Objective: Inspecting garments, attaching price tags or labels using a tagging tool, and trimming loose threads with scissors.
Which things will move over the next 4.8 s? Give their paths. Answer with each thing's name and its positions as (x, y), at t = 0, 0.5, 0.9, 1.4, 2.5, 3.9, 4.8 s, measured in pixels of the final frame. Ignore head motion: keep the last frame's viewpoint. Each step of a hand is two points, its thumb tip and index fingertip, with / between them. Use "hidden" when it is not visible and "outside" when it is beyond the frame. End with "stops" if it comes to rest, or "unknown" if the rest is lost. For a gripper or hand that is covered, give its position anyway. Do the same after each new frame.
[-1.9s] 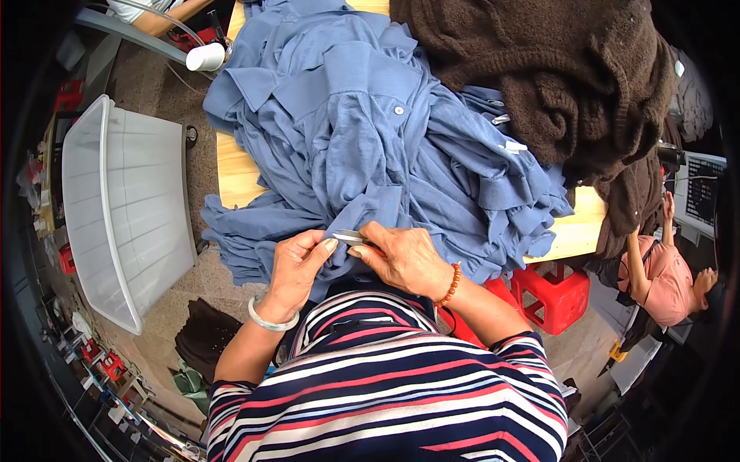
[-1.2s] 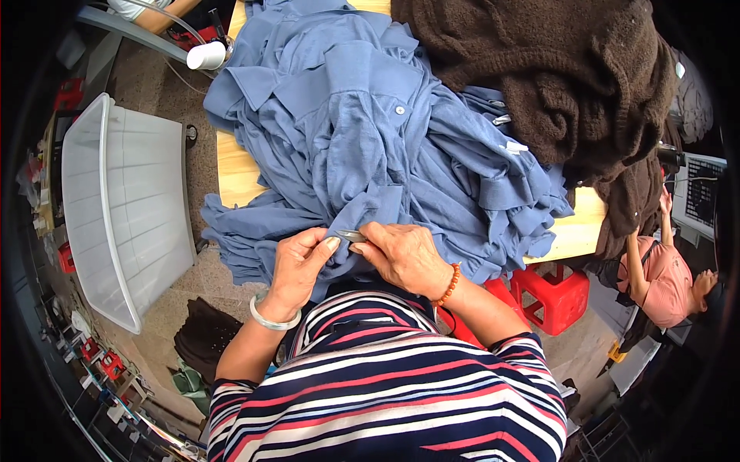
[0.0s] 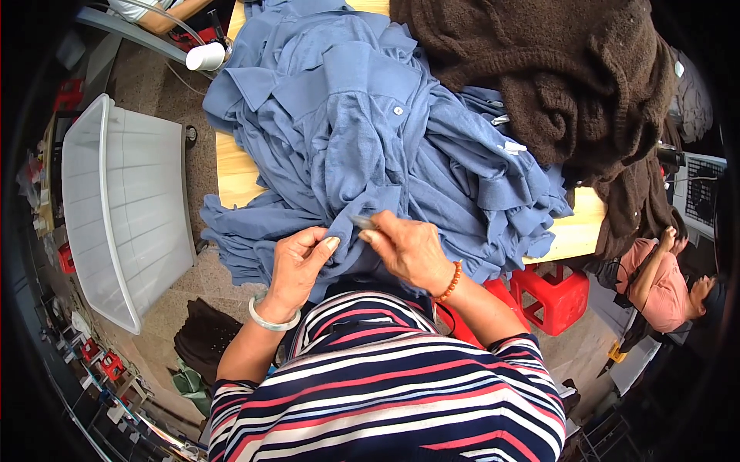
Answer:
small metal thread snips with orange handle: (364, 222) (361, 228) (388, 233) hidden (482, 67) (307, 248) (305, 227)
bunch of blue collared shirts: (370, 156) (368, 156) (359, 161) (332, 179) (312, 149) (344, 166) (334, 164)
left hand: (334, 242)/(340, 240) (333, 241)/(340, 240) (347, 280)/(348, 272) (296, 300)/(300, 286) (420, 180)/(404, 169) (217, 267)/(216, 265) (223, 218)/(219, 222)
right hand: (366, 237)/(380, 228) (362, 246)/(374, 236) (386, 245)/(392, 234) (373, 308)/(401, 290) (472, 69)/(446, 86) (301, 261)/(310, 251) (276, 239)/(284, 217)

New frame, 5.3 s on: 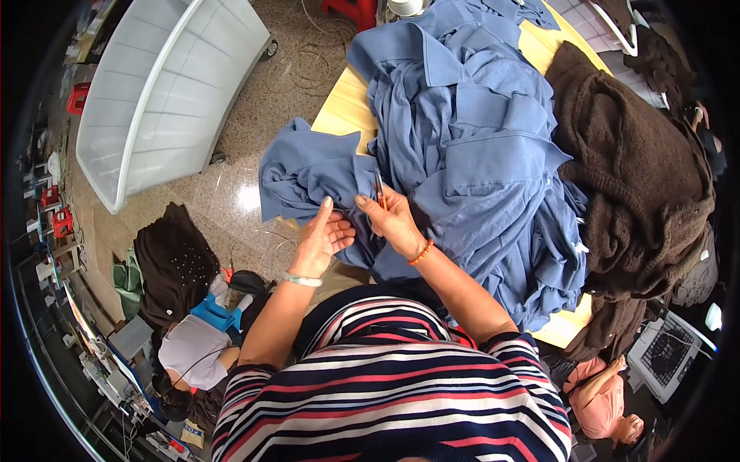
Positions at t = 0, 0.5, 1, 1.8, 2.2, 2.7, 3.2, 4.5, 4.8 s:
small metal thread snips with orange handle: (380, 194) (387, 208) (409, 207) (373, 262) (386, 237) (379, 232) (387, 226) (379, 218) (386, 212)
left hand: (328, 201)/(339, 215) (323, 198)/(336, 206) (325, 222)/(331, 217) (331, 219)/(335, 214) (334, 220)/(340, 216) (337, 220)/(343, 217) (350, 219)/(360, 208) (332, 203)/(353, 196) (354, 219)/(355, 209)
right hand: (359, 197)/(365, 205) (365, 213)/(370, 216) (398, 213)/(407, 204) (385, 261)/(386, 245) (383, 254)/(391, 232) (380, 245)/(392, 234) (384, 240)/(395, 229) (376, 232)/(390, 223) (382, 224)/(392, 219)

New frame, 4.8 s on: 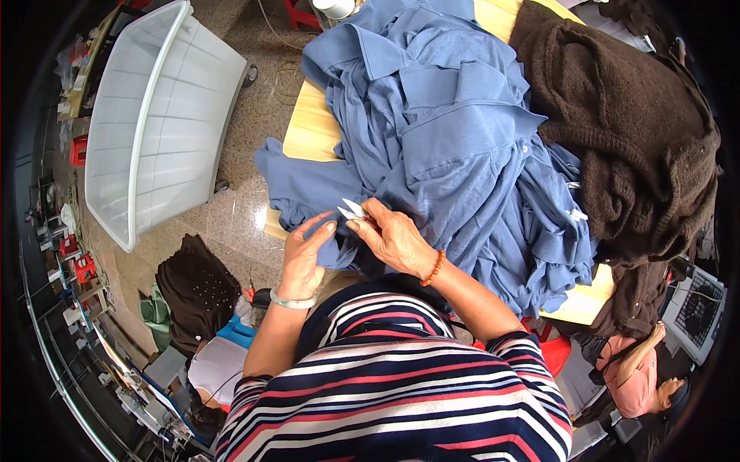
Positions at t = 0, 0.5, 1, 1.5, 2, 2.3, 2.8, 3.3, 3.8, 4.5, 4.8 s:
small metal thread snips with orange handle: (356, 213) (353, 214) (329, 217) (358, 201) (350, 200) (346, 200) (341, 199) (353, 147) (364, 142) (395, 257) (388, 241)
bunch of blue collared shirts: (437, 159) (439, 159) (436, 158) (442, 159) (443, 158) (448, 157) (444, 163) (449, 161) (450, 159) (447, 159) (477, 166)
left hand: (331, 224)/(333, 215) (293, 213)/(298, 205) (297, 218)/(303, 207) (361, 278)/(368, 270) (319, 205)/(314, 191) (278, 181)/(264, 155) (286, 276)/(283, 268) (307, 246)/(304, 239) (336, 225)/(325, 200) (369, 236)/(377, 198) (370, 242)/(374, 199)
right hand: (353, 225)/(365, 218) (352, 226)/(364, 217) (329, 232)/(347, 221) (348, 228)/(338, 216) (581, 139)/(573, 133) (554, 143)/(548, 134) (346, 201)/(347, 190) (345, 155)/(348, 165) (351, 151)/(352, 157) (378, 273)/(392, 236) (392, 254)/(391, 242)

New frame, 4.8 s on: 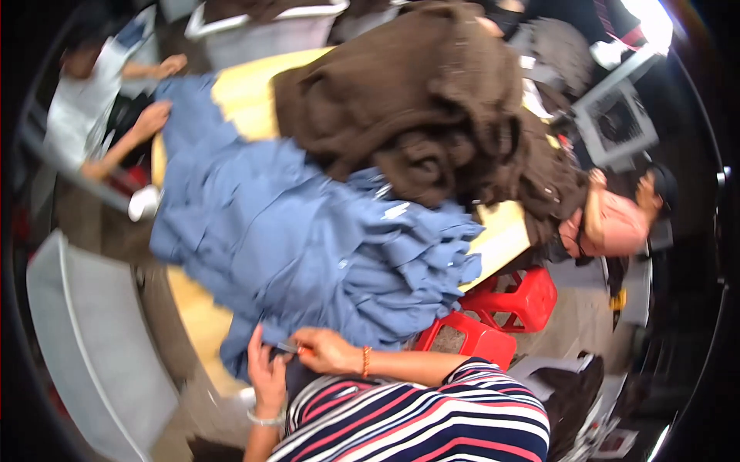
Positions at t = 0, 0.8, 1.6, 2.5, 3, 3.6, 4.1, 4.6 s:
small metal thread snips with orange handle: (291, 348) (345, 284) (331, 309) (311, 310) (327, 297) (295, 326) (296, 314) (302, 306)
bunch of blue collared shirts: (306, 248) (321, 246) (301, 258) (301, 259) (300, 259) stops
left hand: (279, 357)/(259, 327) (276, 331)/(275, 329) (289, 317)/(294, 313) (289, 320)/(296, 313) (293, 333)/(292, 329) (277, 330)/(281, 325) stops
right hand: (302, 353)/(294, 346) (333, 309)/(325, 310) (338, 320)/(341, 301) (314, 324)/(321, 311) (313, 309)/(333, 308) (305, 339)/(306, 317) (302, 328)/(308, 316) (294, 321)/(292, 299)

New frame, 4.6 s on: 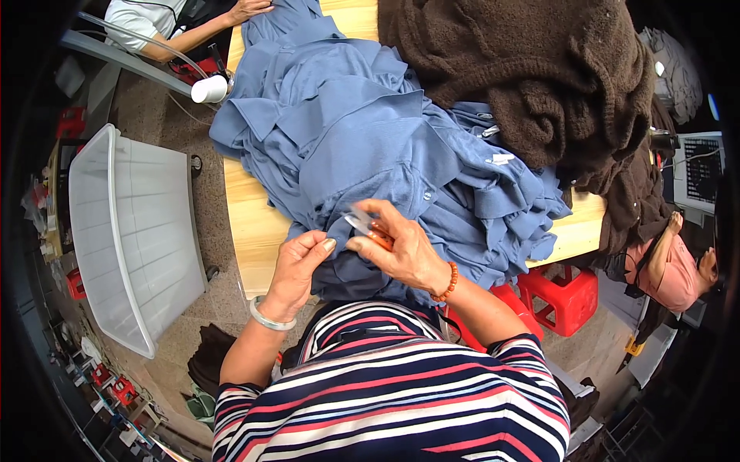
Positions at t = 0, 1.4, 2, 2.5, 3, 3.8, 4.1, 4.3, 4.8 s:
small metal thread snips with orange handle: (369, 229) (331, 253) (331, 249) (345, 238) (339, 245) (340, 246) (385, 218) (373, 234) (324, 208)
left hand: (330, 243)/(337, 241) (311, 253)/(317, 247) (310, 250)/(318, 248) (306, 250)/(313, 246) (310, 249)/(317, 245) (312, 247)/(320, 243) (309, 252)/(314, 243) (349, 293)/(307, 245) (248, 210)/(252, 197)
right hand: (354, 243)/(359, 217) (339, 270)/(346, 256) (338, 262)/(348, 253) (344, 254)/(355, 243) (343, 255)/(352, 246) (345, 256)/(354, 244) (364, 236)/(382, 213) (365, 252)/(374, 226) (325, 210)/(317, 194)

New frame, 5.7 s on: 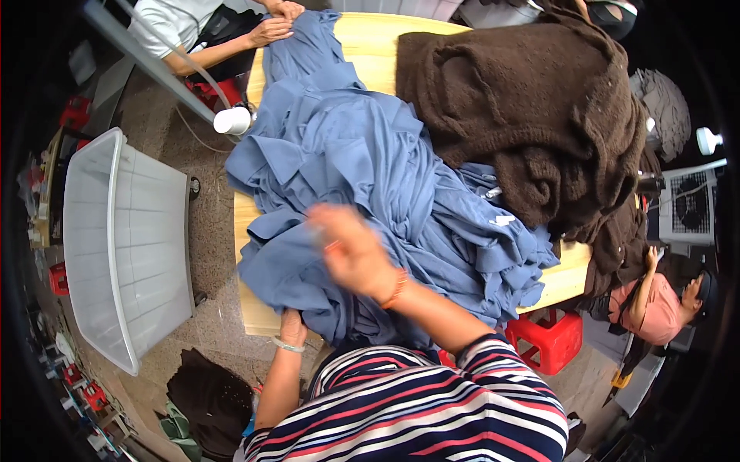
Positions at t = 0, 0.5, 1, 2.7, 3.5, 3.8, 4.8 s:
small metal thread snips with orange handle: (324, 239) (292, 265) (263, 191) (269, 186) (342, 167) (359, 141) hidden
bunch of blue collared shirts: (376, 225) (366, 221) (358, 210) (334, 237) (338, 242) (344, 240) (369, 244)
left hand: (293, 292)/(294, 275) (293, 269)/(297, 252) (239, 212)/(245, 206) (302, 279)/(313, 264) (398, 312)/(388, 293) (369, 287)/(374, 272) (330, 308)/(331, 295)
right hand: (329, 239)/(322, 218) (289, 279)/(291, 251) (291, 188)/(283, 178) (267, 210)/(260, 198) (334, 176)/(341, 169) (360, 151)/(360, 149) (413, 332)/(419, 317)

